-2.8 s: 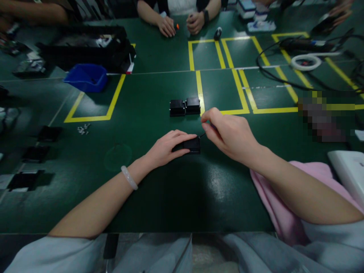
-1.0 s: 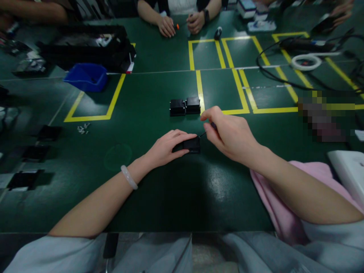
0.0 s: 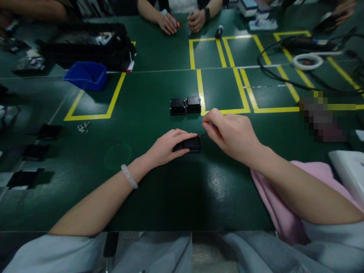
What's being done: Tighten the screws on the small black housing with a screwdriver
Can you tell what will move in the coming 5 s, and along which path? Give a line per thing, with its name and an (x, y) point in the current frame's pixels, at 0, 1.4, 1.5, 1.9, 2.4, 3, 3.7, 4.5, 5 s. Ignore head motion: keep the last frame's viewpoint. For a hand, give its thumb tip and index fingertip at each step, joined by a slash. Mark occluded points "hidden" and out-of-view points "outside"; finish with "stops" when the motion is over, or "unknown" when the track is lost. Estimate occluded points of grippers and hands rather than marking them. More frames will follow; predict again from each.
left hand: (188, 149)/(197, 135) (188, 150)/(196, 135) (188, 150)/(196, 134) (188, 149)/(196, 134) (188, 150)/(196, 135) (188, 150)/(195, 135) (188, 150)/(196, 135) (187, 151)/(192, 127) (188, 150)/(195, 135)

